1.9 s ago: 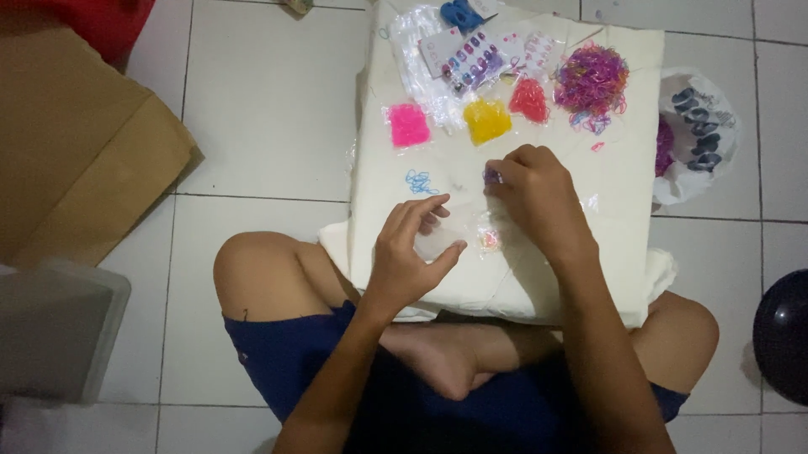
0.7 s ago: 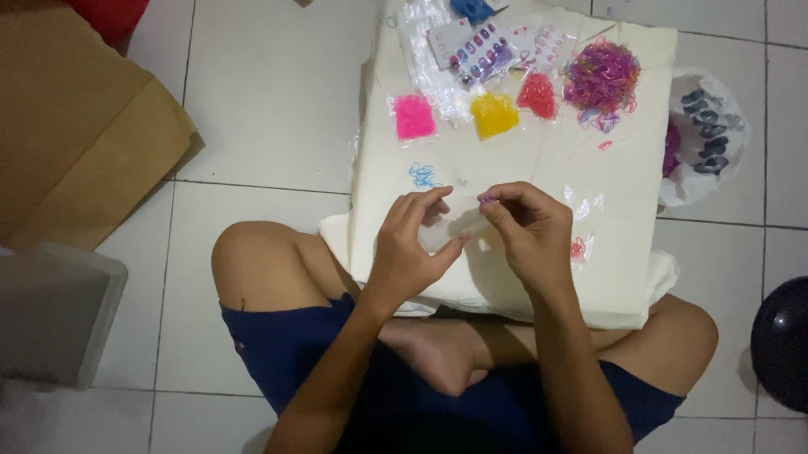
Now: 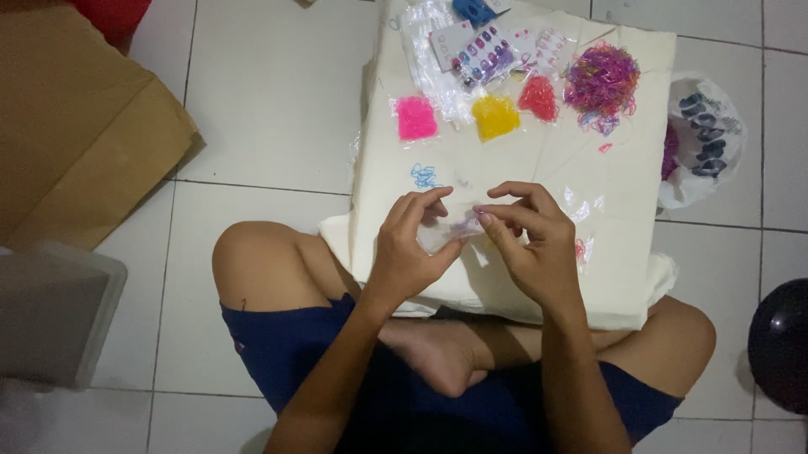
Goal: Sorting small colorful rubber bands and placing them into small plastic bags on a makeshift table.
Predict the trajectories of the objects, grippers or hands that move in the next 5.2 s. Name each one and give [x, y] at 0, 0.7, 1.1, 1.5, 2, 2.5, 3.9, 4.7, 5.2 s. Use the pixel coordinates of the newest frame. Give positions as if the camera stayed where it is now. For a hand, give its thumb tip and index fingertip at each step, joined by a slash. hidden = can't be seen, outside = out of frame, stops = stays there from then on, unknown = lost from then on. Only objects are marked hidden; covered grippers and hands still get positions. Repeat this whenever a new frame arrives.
bunch of purple rubber bands: [467, 223] [432, 238] [453, 235] [455, 236] [480, 230] [560, 181] [559, 242] stops
small clear bag for purple bands: [448, 227] [452, 230] [475, 227] [480, 225] [501, 219] [577, 179] [565, 218] stops
left hand: [463, 236]/[450, 190] [464, 238]/[453, 192] [450, 236]/[439, 182] [448, 229]/[444, 193] [456, 233]/[449, 204] [492, 269]/[501, 225] [496, 206]/[487, 202] [484, 214]/[475, 187] [329, 174]/[316, 148]
right hand: [481, 213]/[477, 208] [485, 217]/[471, 215] [509, 220]/[501, 225] [508, 237]/[504, 238] [552, 216]/[538, 217] [633, 168]/[640, 167] [630, 192]/[625, 172] [617, 194]/[624, 178] [623, 202]/[629, 184]

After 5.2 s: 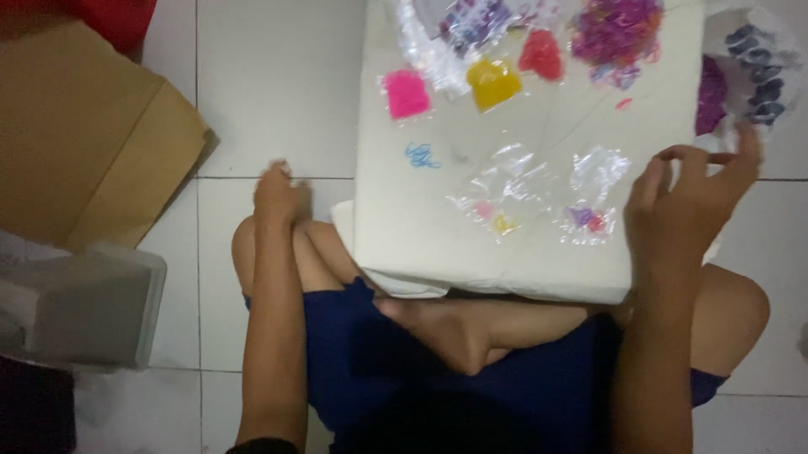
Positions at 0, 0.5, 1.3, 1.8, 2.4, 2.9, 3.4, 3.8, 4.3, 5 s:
small clear bag for blue bands: hidden hidden [348, 133] [306, 131] [350, 164] [461, 178] [527, 210] [526, 202] [465, 245] [507, 227]
left hand: [334, 157]/[320, 132] [349, 154]/[334, 149] [342, 152]/[342, 151] [298, 148]/[295, 132] [339, 153]/[300, 124] [453, 186]/[436, 161] [495, 222]/[487, 199] [489, 218]/[473, 176] [475, 223]/[482, 221] [494, 231]/[491, 226]
right hand: [653, 168]/[659, 146] [648, 163]/[645, 149] [642, 174]/[647, 165] [640, 185]/[659, 147] [633, 182]/[653, 163] [632, 181]/[656, 147] [564, 219]/[574, 202] [585, 205]/[579, 208] [456, 255]/[464, 251] [511, 242]/[519, 197]

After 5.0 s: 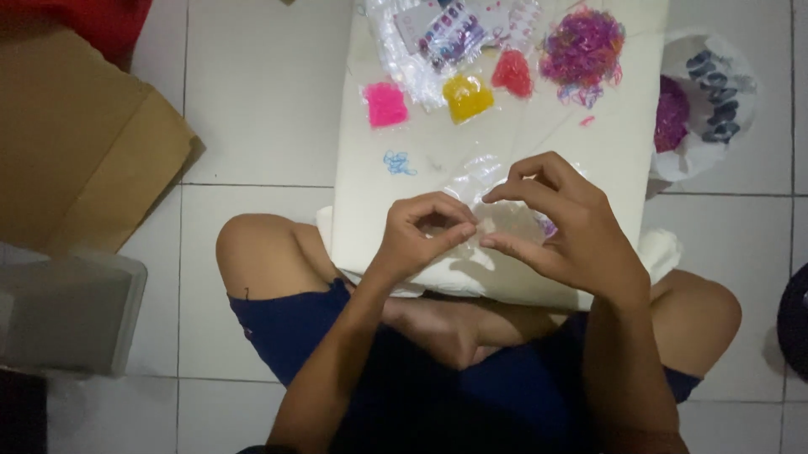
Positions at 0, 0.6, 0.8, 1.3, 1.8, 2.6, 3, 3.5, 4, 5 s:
bunch of blue rubber bands: [399, 163] [399, 163] [399, 163] [399, 163] [399, 163] [405, 168] [426, 154] [403, 188] [371, 220] [369, 219]
small clear bag for blue bands: [482, 231] [488, 214] [483, 214] [379, 232] [324, 204] [328, 209] [340, 215] [355, 216] [344, 215] [348, 213]
left hand: [471, 235]/[467, 230] [458, 218]/[444, 197] [464, 220]/[451, 201] [449, 248]/[395, 183] [396, 196]/[356, 164] [396, 200]/[351, 167] [403, 205]/[372, 171] [408, 214]/[391, 174] [404, 207]/[375, 169] [409, 210]/[387, 175]
right hand: [484, 243]/[490, 201] [506, 222]/[522, 198] [517, 206]/[520, 199] [446, 206]/[430, 192] [423, 172]/[397, 147] [409, 172]/[404, 159] [436, 160]/[435, 155] [419, 185]/[410, 185] [443, 162]/[430, 151] [406, 196]/[406, 199]

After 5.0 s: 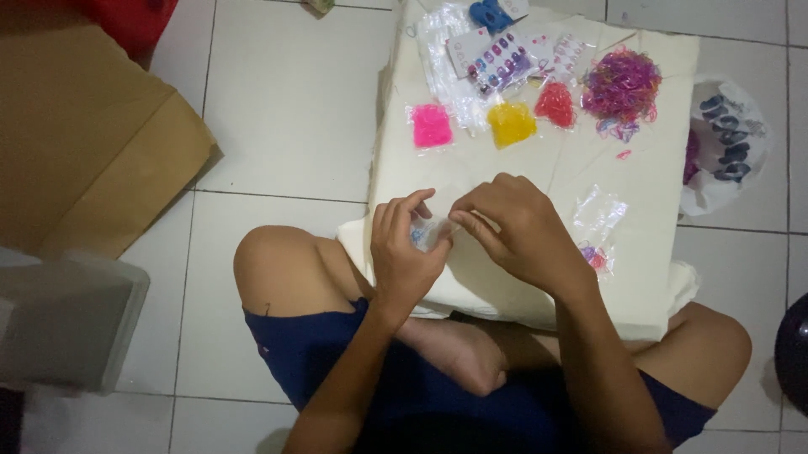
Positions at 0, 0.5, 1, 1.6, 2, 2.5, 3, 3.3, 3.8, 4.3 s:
bunch of blue rubber bands: [418, 236] [428, 240] [406, 218] [397, 216] stops
small clear bag for blue bands: [432, 231] [450, 228] [441, 200] [436, 185] stops
small clear bag with red bands: [600, 246] [600, 246] [600, 246] [598, 248] [596, 253] [627, 238] [665, 229] [603, 244] [593, 253] [593, 253]
left hand: [448, 228]/[433, 192] [433, 228]/[422, 197] [423, 204]/[427, 194] [475, 220]/[455, 194] [545, 277]/[560, 239] [508, 243]/[479, 191] [455, 234]/[463, 213] [479, 230]/[478, 213] [477, 232]/[465, 194] [480, 230]/[466, 192]
right hand: [458, 215]/[457, 217] [528, 189]/[513, 176] [598, 209]/[613, 183] [592, 207]/[587, 204] [587, 244]/[598, 195] [631, 224]/[635, 189] [691, 217]/[700, 183] [615, 232]/[610, 202] [605, 226]/[610, 196] [600, 162]/[601, 155]

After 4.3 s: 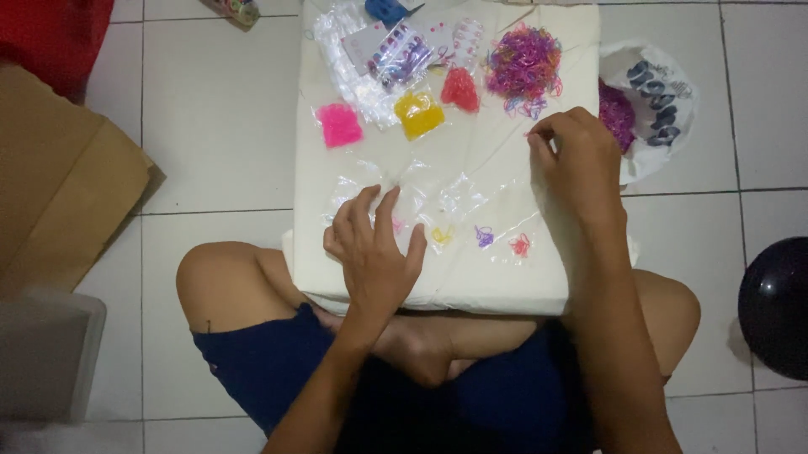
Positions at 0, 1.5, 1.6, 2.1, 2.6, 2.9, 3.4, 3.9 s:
small clear bag with pale pink bands: [403, 208] [403, 208] [403, 208] [403, 208] [403, 208] [430, 215] [417, 222] [411, 229]
single pink rubber band: [529, 135] [518, 213] [524, 213] [486, 234] [490, 233] hidden hidden hidden
left hand: [418, 225]/[397, 189] [443, 239]/[424, 202] [445, 240]/[423, 200] [361, 216]/[357, 195] [416, 224]/[395, 200] [407, 219]/[400, 205] [406, 225]/[400, 209] [407, 229]/[402, 210]
right hand: [529, 141]/[529, 135] [521, 214]/[520, 212] [534, 216]/[532, 209] [496, 234]/[493, 234] [500, 232]/[498, 231] [481, 200]/[476, 197] [459, 193]/[451, 190] [449, 207]/[438, 204]

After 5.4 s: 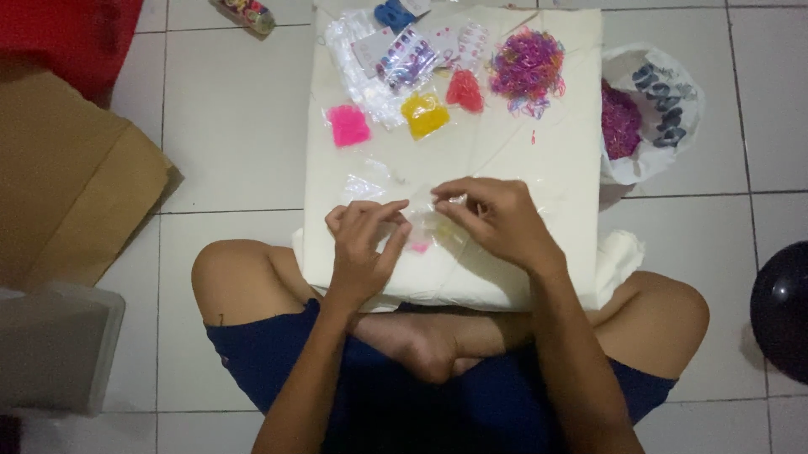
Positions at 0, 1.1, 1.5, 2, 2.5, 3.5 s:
small clear bag with red bands: [530, 237] [530, 237] [534, 250] [499, 249] [504, 255] [498, 257]
single red rubber band: [533, 137] [538, 196] hidden hidden hidden hidden
left hand: [409, 225]/[408, 204] [511, 242]/[501, 210] [523, 287]/[507, 220] [492, 250]/[483, 225] [498, 261]/[497, 236] [505, 273]/[497, 232]
right hand: [445, 204]/[437, 192] [542, 198]/[541, 199] [547, 214]/[545, 214] [528, 216]/[527, 216] [540, 224]/[535, 227] [519, 240]/[517, 239]

